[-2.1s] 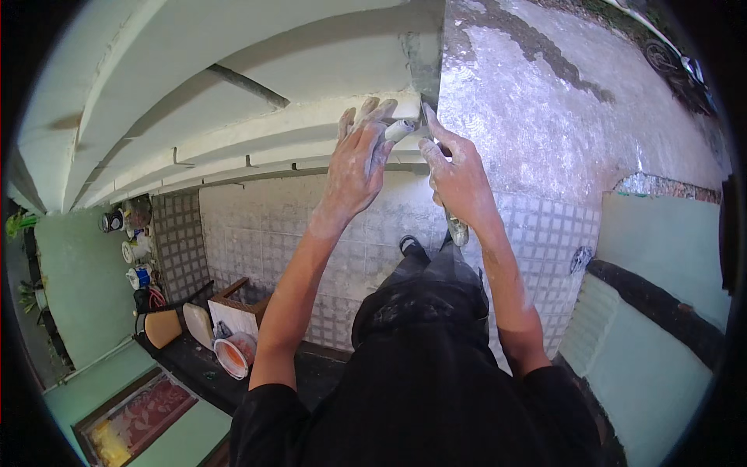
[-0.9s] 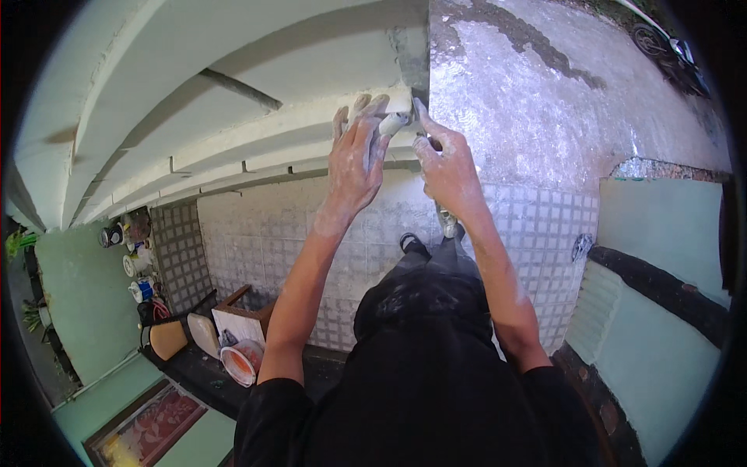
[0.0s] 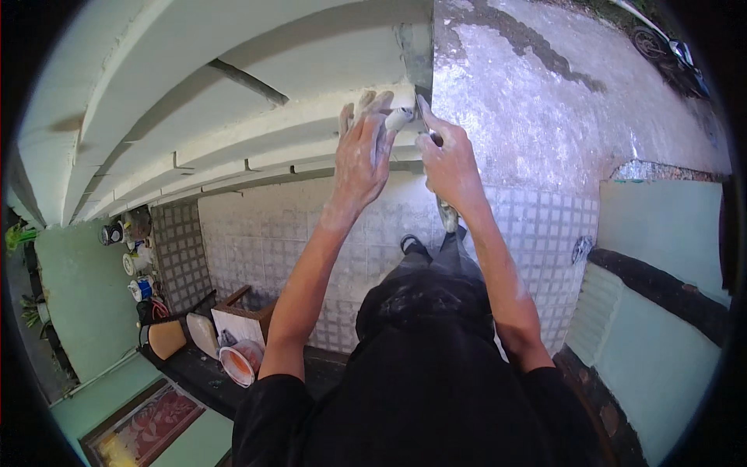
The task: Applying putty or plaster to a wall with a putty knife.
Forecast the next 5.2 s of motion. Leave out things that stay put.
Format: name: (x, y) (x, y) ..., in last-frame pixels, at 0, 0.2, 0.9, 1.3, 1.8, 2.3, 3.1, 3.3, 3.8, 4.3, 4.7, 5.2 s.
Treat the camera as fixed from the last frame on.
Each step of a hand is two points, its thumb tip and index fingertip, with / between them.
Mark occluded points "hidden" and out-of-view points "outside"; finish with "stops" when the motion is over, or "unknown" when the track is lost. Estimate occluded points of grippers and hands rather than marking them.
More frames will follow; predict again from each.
metal putty knife: (435, 142) (435, 139) (436, 138) (432, 152) (419, 128) (415, 115) (485, 229) (483, 232) (469, 235) (468, 242) (466, 241) (478, 250)
rolled white sandpaper: (397, 119) (400, 122) (396, 119) (393, 120) (384, 118) (385, 115) (381, 95) (401, 97) (401, 100) (394, 92) (413, 95) (402, 102)
left hand: (389, 135)/(391, 106) (394, 135)/(392, 106) (389, 133)/(388, 114) (389, 132)/(386, 104) (382, 129)/(380, 100) (382, 127)/(379, 100) (376, 107)/(386, 92) (380, 113)/(387, 101) (382, 117)/(391, 105) (382, 108)/(391, 95) (401, 107)/(411, 95) (386, 117)/(396, 103)
right hand: (419, 139)/(421, 111) (420, 135)/(420, 106) (425, 139)/(422, 105) (424, 152)/(423, 113) (429, 148)/(426, 109) (431, 139)/(425, 102) (479, 232)/(475, 196) (477, 234)/(473, 201) (462, 239)/(453, 209) (462, 245)/(451, 216) (455, 246)/(447, 217) (468, 253)/(462, 227)

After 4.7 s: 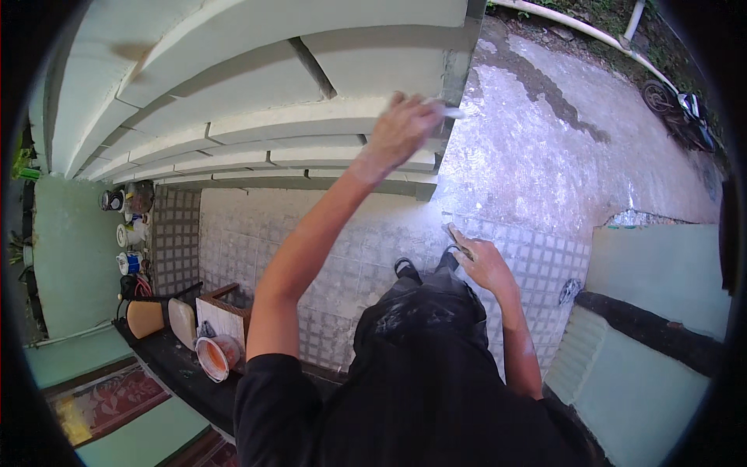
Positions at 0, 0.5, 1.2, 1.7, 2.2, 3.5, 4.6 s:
metal putty knife: (467, 252) (477, 263) (487, 258) (485, 264) (498, 275) (539, 252) (440, 188)
rolled white sandpaper: (441, 111) (431, 115) (377, 154) (373, 141) (386, 142) (432, 173) (417, 165)
left hand: (429, 120)/(439, 111) (416, 126)/(426, 115) (362, 152)/(368, 149) (367, 136)/(374, 132) (372, 133)/(381, 129) (432, 181)/(431, 170) (418, 171)/(412, 156)
right hand: (457, 256)/(453, 228) (468, 264)/(464, 241) (477, 261)/(475, 235) (476, 270)/(470, 246) (489, 277)/(490, 252) (532, 256)/(524, 239) (433, 180)/(439, 162)

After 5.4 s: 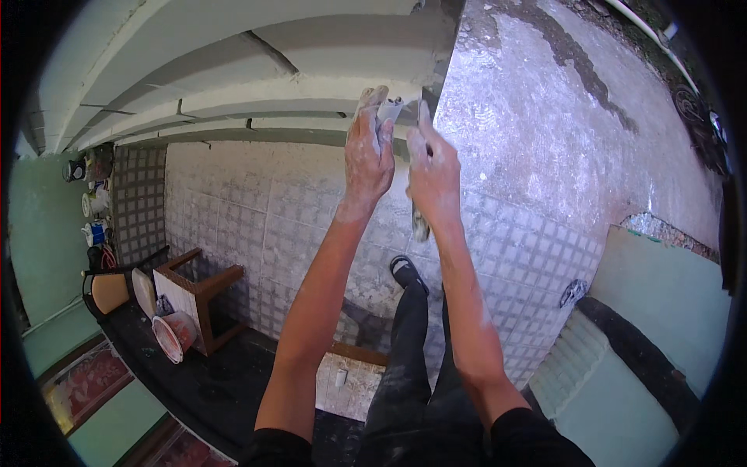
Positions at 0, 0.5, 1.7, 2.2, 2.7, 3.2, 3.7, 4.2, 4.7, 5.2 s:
metal putty knife: (424, 154) (427, 154) (511, 264) (515, 273) (504, 258) (488, 261) (496, 269) (505, 268) (508, 274) (381, 107)
rolled white sandpaper: (389, 111) (391, 110) (420, 126) (403, 123) (365, 126) (345, 113) (342, 120) (341, 112) (332, 110) (362, 119)
left hand: (388, 120)/(379, 95) (391, 119)/(381, 94) (394, 123)/(398, 118) (384, 120)/(390, 114) (354, 114)/(363, 105) (331, 108)/(341, 101) (327, 111)/(335, 102) (315, 116)/(330, 96) (351, 117)/(359, 110) (344, 120)/(355, 109)
right hand: (412, 126)/(423, 103) (414, 130)/(427, 105) (506, 245)/(499, 248) (510, 260)/(514, 239) (495, 246)/(498, 224) (476, 248)/(481, 224) (486, 258)/(490, 232) (495, 258)/(499, 236) (500, 266)/(503, 243) (400, 114)/(376, 86)

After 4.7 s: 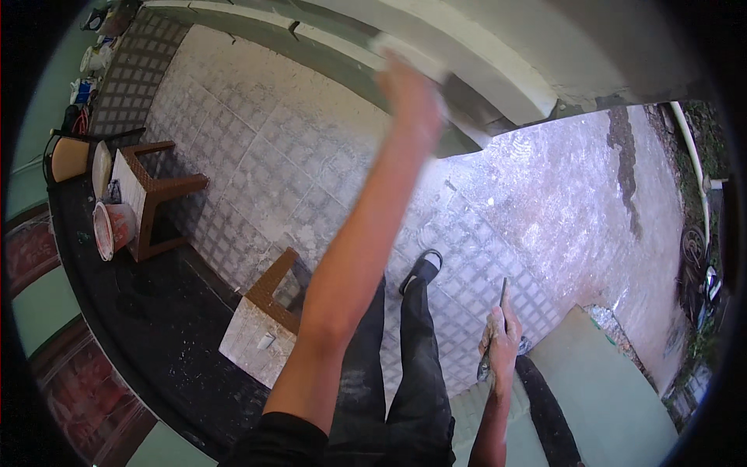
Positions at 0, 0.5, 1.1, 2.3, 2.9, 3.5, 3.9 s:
metal putty knife: (497, 323) (508, 91) (491, 104) (528, 127) (538, 140) stops
rolled white sandpaper: (409, 58) (438, 86) (342, 30) (298, 3) (272, 3) (287, 5) (375, 34)
left hand: (428, 77)/(435, 76) (418, 76)/(433, 72) (348, 24)/(344, 30) (292, 3)/(315, 9) outside/(290, 5) (289, 2)/(308, 14) (373, 38)/(357, 31)
right hand: (494, 312)/(505, 289) (526, 113)/(518, 64) (509, 120)/(496, 69) (526, 134)/(526, 86) (530, 142)/(539, 114) (531, 142)/(543, 109) (529, 135)/(542, 101)

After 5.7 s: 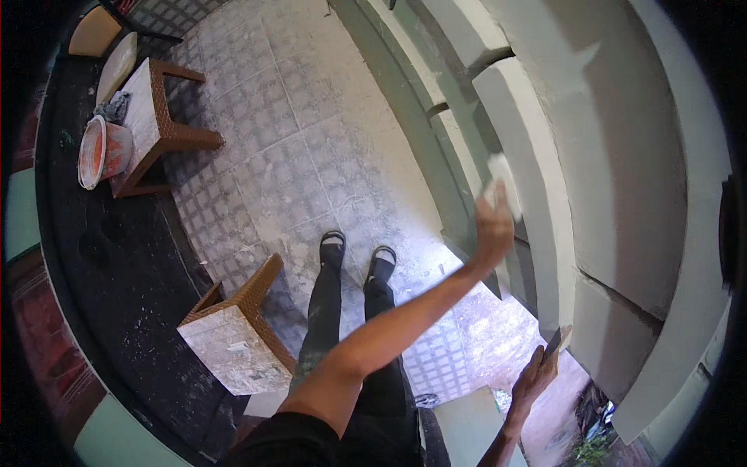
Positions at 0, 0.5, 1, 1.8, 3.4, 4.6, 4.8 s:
metal putty knife: (549, 350) (551, 351) (443, 283) (385, 238) (459, 99) (445, 96) (444, 98)
rolled white sandpaper: (504, 187) (460, 242) (335, 180) (352, 105) (448, 50) stops
left hand: (502, 220)/(496, 193) (447, 248)/(449, 240) (321, 168)/(332, 176) (349, 112)/(348, 103) (427, 46)/(445, 47) (428, 48)/(452, 51) (428, 46)/(457, 50)
right hand: (543, 351)/(563, 329) (542, 353)/(557, 330) (428, 274)/(430, 277) (377, 212)/(392, 192) (458, 89)/(492, 83) (435, 85)/(481, 85) (436, 85)/(479, 85)

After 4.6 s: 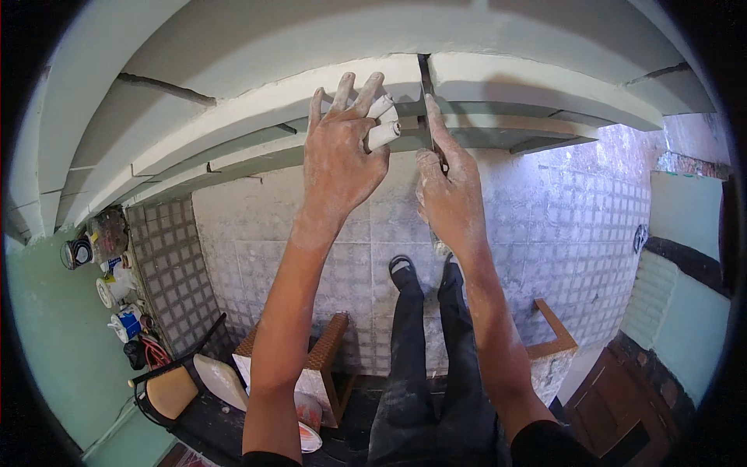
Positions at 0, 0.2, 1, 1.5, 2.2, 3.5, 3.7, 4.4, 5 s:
metal putty knife: (437, 152) (439, 153) (436, 129) (455, 158) (440, 137) (436, 130) (435, 133) (431, 128) (512, 274)
rolled white sandpaper: (382, 125) (382, 124) (381, 124) (385, 124) (385, 124) (387, 127) (387, 126) (389, 125) (393, 209)
left hand: (374, 144)/(381, 119) (372, 143)/(382, 114) (377, 139)/(379, 118) (376, 140)/(387, 102) (379, 139)/(385, 121) (379, 141)/(391, 116) (377, 140)/(387, 118) (381, 138)/(389, 118) (398, 221)/(386, 209)
right hand: (424, 158)/(430, 107) (425, 157)/(430, 109) (427, 126)/(426, 85) (449, 155)/(453, 106) (431, 133)/(436, 95) (426, 134)/(423, 115) (428, 132)/(418, 117) (426, 125)/(412, 117) (505, 269)/(496, 261)

